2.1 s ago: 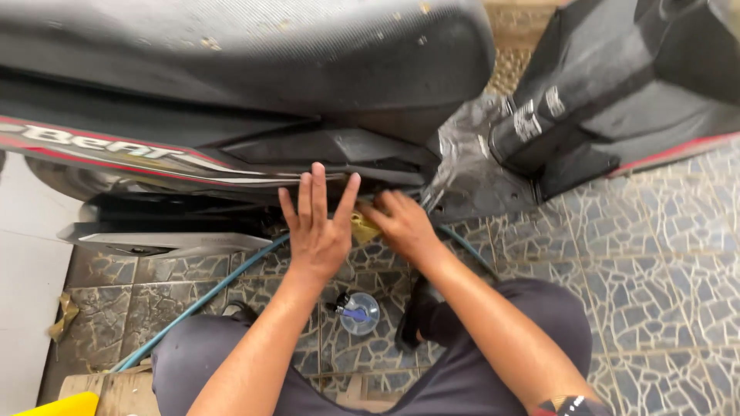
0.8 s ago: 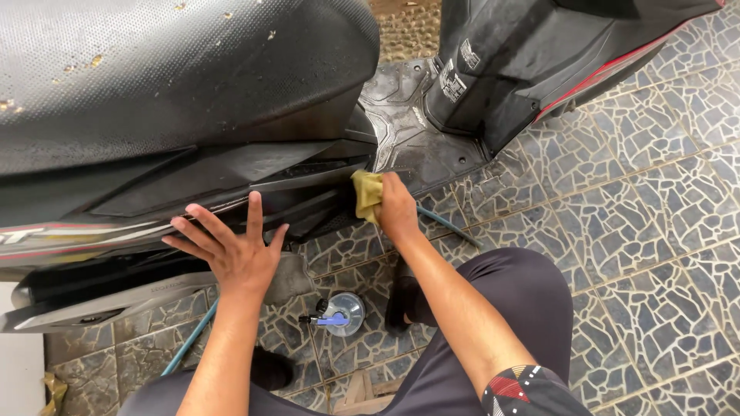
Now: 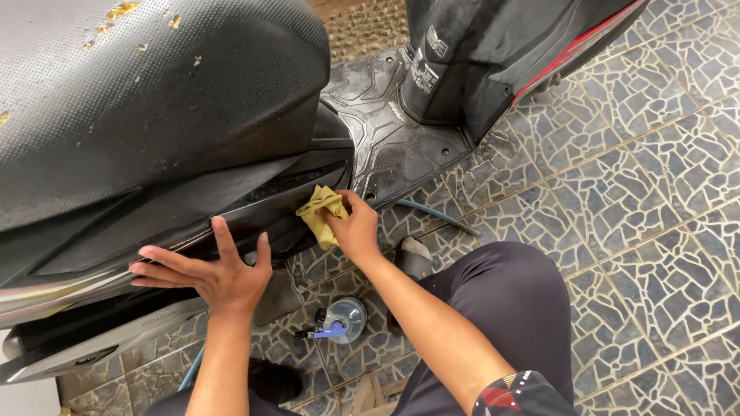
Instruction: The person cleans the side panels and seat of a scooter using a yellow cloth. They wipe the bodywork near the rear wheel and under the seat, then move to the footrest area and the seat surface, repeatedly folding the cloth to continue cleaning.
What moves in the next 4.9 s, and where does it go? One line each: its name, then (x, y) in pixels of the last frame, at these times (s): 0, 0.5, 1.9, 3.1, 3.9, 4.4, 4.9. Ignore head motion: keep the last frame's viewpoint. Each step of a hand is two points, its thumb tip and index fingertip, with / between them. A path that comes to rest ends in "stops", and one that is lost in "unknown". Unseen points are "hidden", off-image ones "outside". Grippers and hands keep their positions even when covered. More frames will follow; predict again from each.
yellow cloth: (320, 214) (378, 177) (346, 159) (350, 95) (343, 137) (347, 124) (307, 113)
left hand: (259, 230)/(220, 222) (265, 219)/(244, 191) (252, 222)/(232, 197) (250, 223)/(230, 198) (306, 155)/(321, 121) (310, 159)/(314, 123) (311, 158)/(315, 122)
right hand: (323, 213)/(334, 195) (383, 168)/(387, 169) (354, 155)/(352, 159) (359, 87)/(357, 86) (347, 159)/(352, 137) (355, 137)/(355, 127) (309, 114)/(305, 110)

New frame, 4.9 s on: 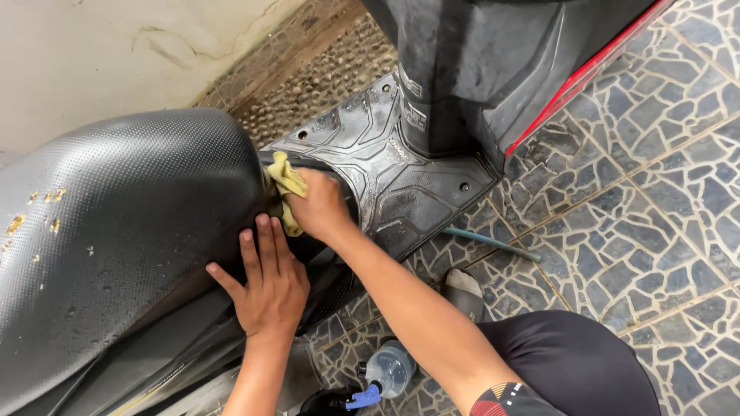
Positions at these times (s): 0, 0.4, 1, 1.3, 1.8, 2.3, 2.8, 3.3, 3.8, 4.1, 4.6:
yellow cloth: (286, 187) (286, 171) (319, 218) (336, 209) (303, 209) (293, 196) (315, 199) (357, 203) (316, 266) (352, 236) (332, 233)
left hand: (284, 252)/(277, 217) (286, 252)/(279, 217) (282, 253)/(278, 215) (288, 250)/(282, 217) (291, 251)/(282, 215) (290, 251)/(281, 218) (294, 249)/(292, 222) (295, 254)/(294, 230) (282, 259)/(289, 232) (275, 276)/(283, 247) (256, 306)/(249, 278)
right hand: (287, 189)/(284, 183) (290, 165)/(298, 172) (322, 227)/(315, 212) (341, 214)/(330, 204) (313, 214)/(302, 203) (293, 199)/(287, 190) (325, 202)/(318, 190) (365, 205)/(363, 198) (317, 280)/(311, 264) (358, 244)/(355, 229) (336, 237)/(333, 229)

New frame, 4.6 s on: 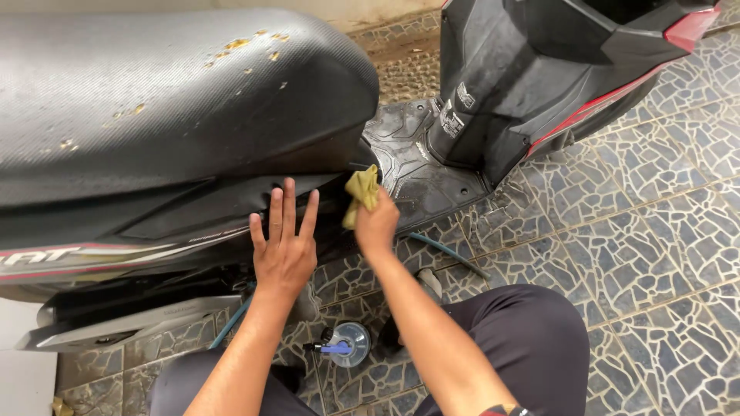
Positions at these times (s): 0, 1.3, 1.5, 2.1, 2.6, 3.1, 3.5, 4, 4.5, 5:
yellow cloth: (361, 193) (270, 278) (267, 270) (315, 247) (349, 233) (301, 265) (270, 290) (263, 282) (315, 264) (296, 292)
left hand: (299, 221)/(314, 189) (217, 254)/(170, 232) (217, 252)/(170, 229) (244, 246)/(182, 226) (246, 246)/(181, 228) (244, 245)/(177, 226) (241, 250)/(182, 223) (227, 252)/(184, 231) (223, 256)/(187, 231) (227, 249)/(183, 225)
right hand: (364, 197)/(362, 190) (259, 282)/(270, 267) (273, 271)/(273, 251) (327, 259)/(323, 231) (352, 237)/(356, 220) (313, 278)/(307, 249) (281, 290)/(271, 276) (273, 284)/(264, 276) (334, 260)/(317, 251) (309, 286)/(298, 277)

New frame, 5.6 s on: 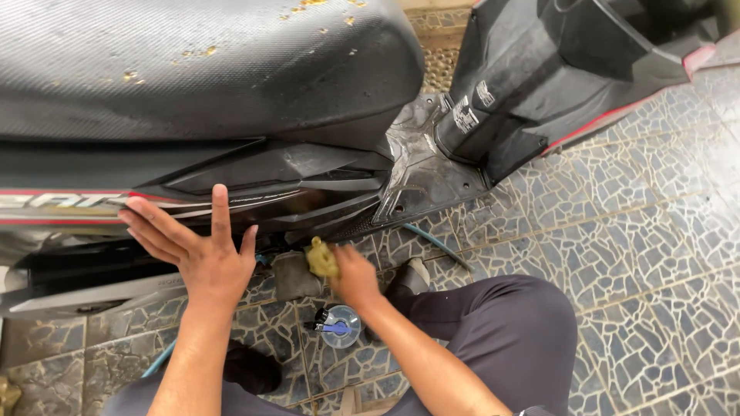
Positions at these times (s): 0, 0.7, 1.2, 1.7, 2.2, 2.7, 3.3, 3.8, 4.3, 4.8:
yellow cloth: (321, 259) (365, 222) (350, 237) (346, 241) (327, 250) (341, 244) (330, 258) (334, 255) (348, 238) (387, 196)
left hand: (248, 226)/(221, 189) (302, 213)/(285, 189) (301, 212)/(282, 192) (302, 212)/(283, 191) (298, 222)/(292, 195) (285, 233)/(322, 213) (280, 237)/(326, 219) (309, 234)/(342, 214) (313, 235)/(343, 216) (304, 246)/(349, 224)
right hand: (334, 264)/(332, 248) (370, 232)/(375, 221) (351, 242)/(357, 235) (359, 252)/(361, 237) (339, 262)/(341, 243) (347, 245)/(346, 230) (327, 261)/(334, 243) (333, 266)/(342, 244) (341, 257)/(355, 241) (394, 207)/(398, 196)

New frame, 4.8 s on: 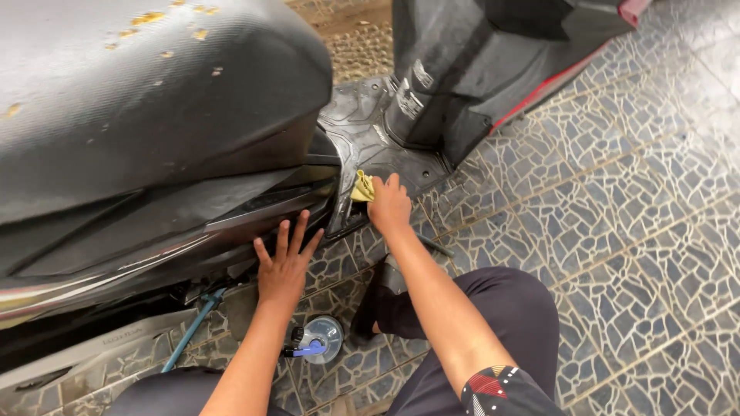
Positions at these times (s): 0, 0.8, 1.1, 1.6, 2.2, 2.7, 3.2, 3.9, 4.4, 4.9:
yellow cloth: (363, 187) (327, 220) (317, 236) (312, 255) (319, 251) (299, 250) (270, 281) (157, 297) (177, 289) (200, 289)
left hand: (280, 256)/(322, 226) (286, 246)/(302, 219) (289, 246)/(302, 220) (284, 243)/(302, 217) (284, 260)/(285, 226) (270, 278)/(246, 239) (242, 272)/(240, 259) (120, 285)/(119, 280) (155, 263)/(145, 270) (179, 265)/(162, 274)
right hand: (372, 198)/(374, 185) (330, 229)/(327, 220) (330, 234)/(322, 223) (330, 259)/(312, 245) (311, 255)/(313, 238) (290, 255)/(287, 232) (276, 253)/(269, 246) (132, 293)/(159, 283) (161, 276)/(185, 276) (187, 279)/(210, 275)

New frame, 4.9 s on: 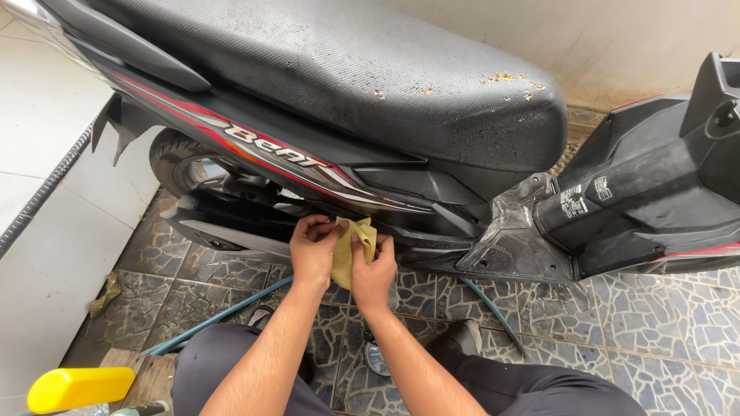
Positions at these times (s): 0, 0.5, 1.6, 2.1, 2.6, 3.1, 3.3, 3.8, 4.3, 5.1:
yellow cloth: (351, 248) (341, 248) (361, 250) (360, 246) (362, 250) (373, 257) (372, 261) (368, 255) (388, 266) (394, 269)
left hand: (349, 222)/(328, 220) (332, 218)/(311, 218) (354, 221)/(335, 222) (355, 219)/(332, 221) (357, 222)/(334, 223) (367, 230)/(346, 231) (371, 234)/(349, 234) (362, 228)/(342, 229) (384, 240)/(362, 238) (394, 245)/(368, 239)
right hand: (355, 236)/(366, 244) (346, 232)/(354, 241) (370, 236)/(373, 244) (369, 231)/(374, 239) (368, 234)/(376, 243) (383, 243)/(385, 252) (383, 246)/(386, 256) (378, 238)/(382, 248) (400, 252)/(400, 261) (408, 255)/(405, 264)

